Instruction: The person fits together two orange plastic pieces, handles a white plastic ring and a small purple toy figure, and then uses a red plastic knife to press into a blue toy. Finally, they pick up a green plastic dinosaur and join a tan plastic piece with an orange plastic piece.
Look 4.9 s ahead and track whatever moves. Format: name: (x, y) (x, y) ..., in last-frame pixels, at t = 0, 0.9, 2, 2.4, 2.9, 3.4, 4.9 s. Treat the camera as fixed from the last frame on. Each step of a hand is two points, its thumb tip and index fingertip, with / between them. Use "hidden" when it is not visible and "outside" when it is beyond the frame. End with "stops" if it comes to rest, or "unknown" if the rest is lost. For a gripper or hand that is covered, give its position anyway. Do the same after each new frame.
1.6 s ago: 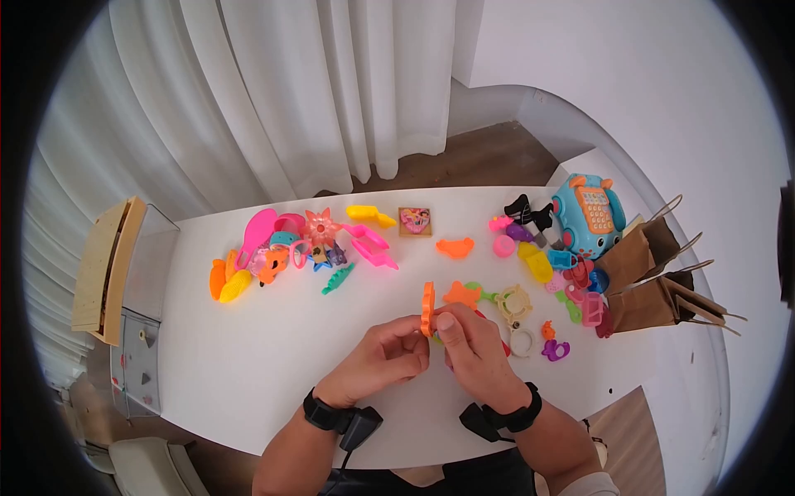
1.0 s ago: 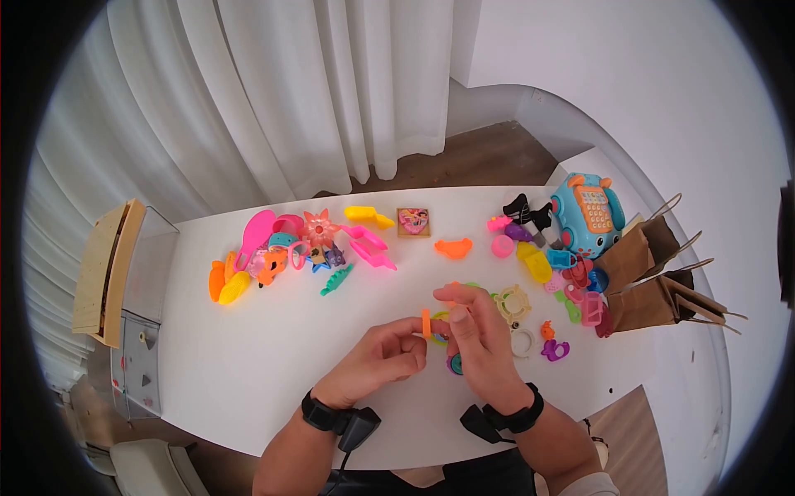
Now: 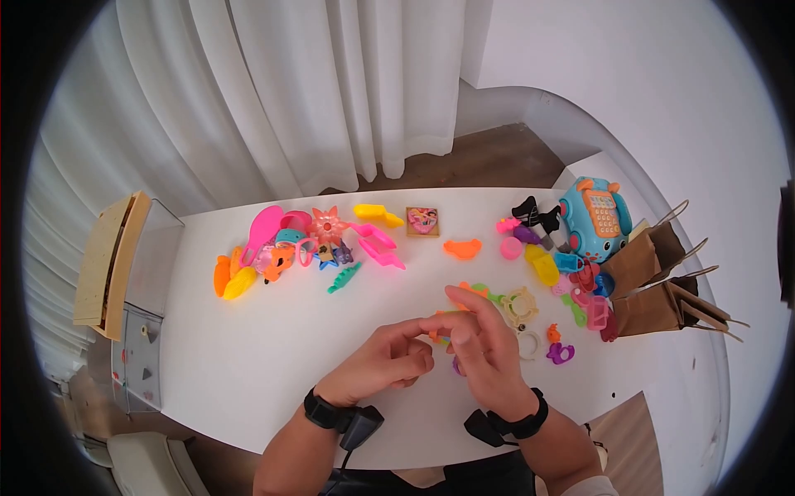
right hand: (453, 334)/(451, 293) (439, 329)/(432, 307) (456, 318)/(448, 296) (450, 321)/(446, 300) (443, 324)/(439, 306) (439, 325)/(437, 306) (431, 329)/(431, 308)

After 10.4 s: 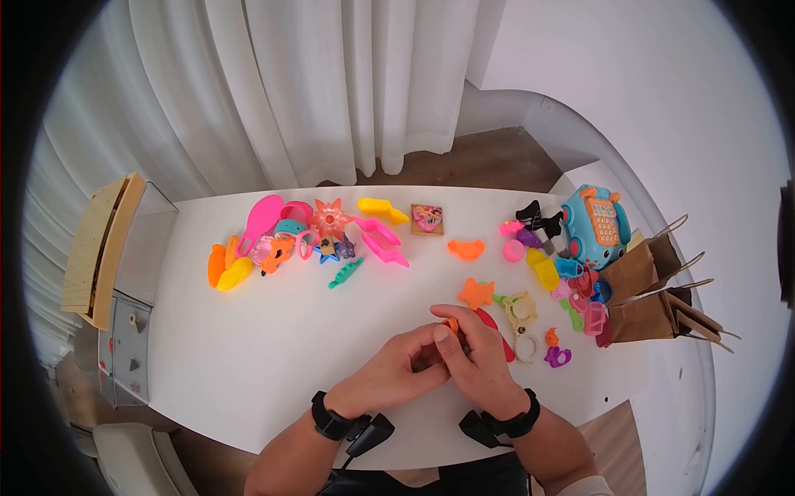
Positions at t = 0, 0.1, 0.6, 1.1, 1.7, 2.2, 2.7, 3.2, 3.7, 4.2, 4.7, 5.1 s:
orange animal-shaped plastic ring: (452, 325) (452, 326) (452, 325) (451, 327) (446, 343) (454, 338) (442, 330) (432, 300) (434, 310) (440, 334) (436, 342) (435, 343)
left hand: (449, 368)/(462, 345) (450, 368)/(462, 346) (448, 367)/(462, 345) (451, 368)/(462, 346) (448, 365)/(462, 345) (447, 370)/(467, 328) (440, 366)/(458, 327) (424, 367)/(449, 313) (419, 367)/(449, 319) (415, 370)/(449, 321) (418, 376)/(452, 328) (423, 367)/(451, 331)

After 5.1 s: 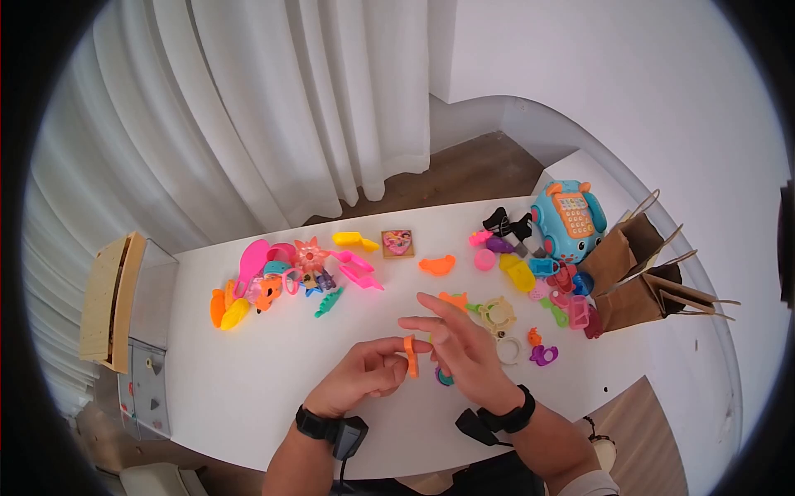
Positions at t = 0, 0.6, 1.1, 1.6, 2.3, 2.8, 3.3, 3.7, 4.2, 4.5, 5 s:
orange animal-shaped plastic ring: (411, 356) (398, 330) (326, 365) (333, 364) (350, 370) (284, 343) (287, 350) stops
cream plastic ring toy: (497, 314) (497, 314) (497, 314) (497, 314) (497, 314) (497, 314) (497, 314) (483, 316) (463, 320) (449, 322) (400, 332)
left hand: (398, 379)/(425, 343) (388, 343)/(403, 349) (321, 357)/(326, 369) (319, 380)/(316, 381) (351, 380)/(339, 360) (289, 342)/(264, 341) (390, 309)/(383, 330) (387, 314)/(380, 336) (390, 318)/(382, 339) (402, 330)/(396, 344) (414, 336)/(416, 323)
right hand: (434, 330)/(421, 300) (421, 345)/(415, 314) (420, 336)/(414, 324) (420, 330)/(416, 325) (421, 331)/(418, 324) (418, 338)/(416, 328) (423, 337)/(421, 325) (473, 311)/(482, 287) (502, 313)/(504, 296) (464, 297)/(457, 280) (424, 335)/(420, 309)

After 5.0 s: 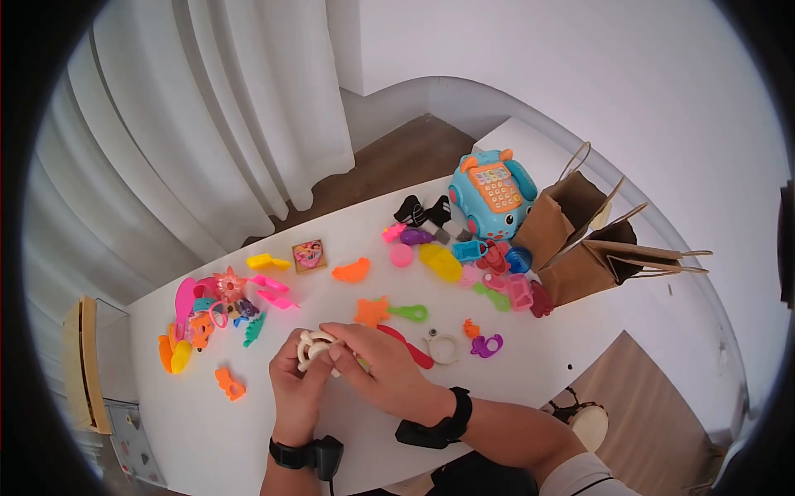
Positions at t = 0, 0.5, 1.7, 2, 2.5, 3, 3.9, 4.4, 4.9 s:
cream plastic ring toy: (317, 351) (317, 349) (309, 347) (317, 341) (324, 343) (325, 342) (304, 405) (304, 380) (321, 350)
left hand: (331, 354)/(331, 339) (329, 349)/(324, 343) (318, 341)/(317, 340) (328, 348)/(325, 346) (329, 348)/(326, 344) (331, 345)/(330, 342) (310, 412)/(314, 416) (310, 385)/(313, 387) (323, 353)/(325, 356)
right hand: (337, 352)/(329, 325) (335, 357)/(327, 314) (336, 354)/(334, 322) (337, 344)/(337, 312) (333, 350)/(333, 315) (338, 341)/(338, 316) (471, 311)/(453, 315) (509, 351)/(490, 353) (500, 349)/(485, 359)

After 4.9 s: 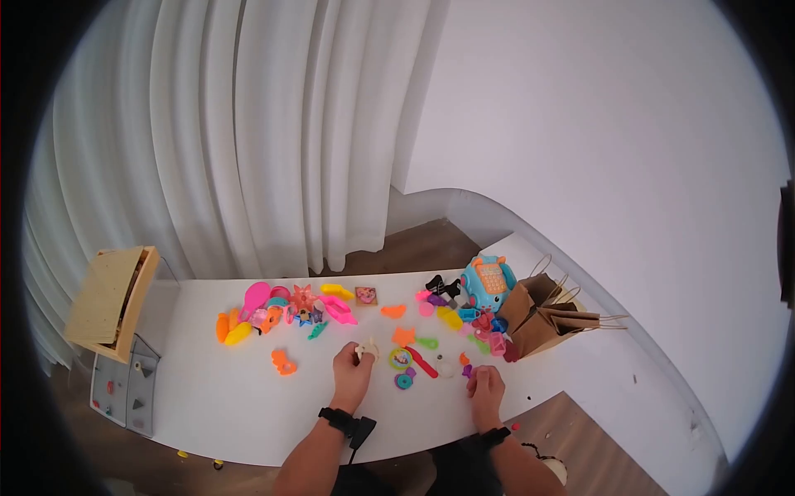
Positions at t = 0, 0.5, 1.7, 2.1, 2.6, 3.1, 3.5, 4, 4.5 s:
cream plastic ring toy: (368, 351) (367, 352) (362, 342) (364, 339) (363, 339) (363, 338) (355, 336) stops
left hand: (369, 353)/(368, 357) (370, 354)/(368, 360) (364, 344)/(362, 348) (365, 342)/(364, 346) (366, 340)/(365, 343) stops
right hand: (483, 366)/(472, 374) (482, 364)/(471, 375) (371, 342)/(370, 329) (371, 338)/(366, 325) (367, 333)/(361, 321) (370, 335)/(371, 321) (373, 336)/(371, 336) (374, 335)/(374, 340) (372, 333)/(368, 327)

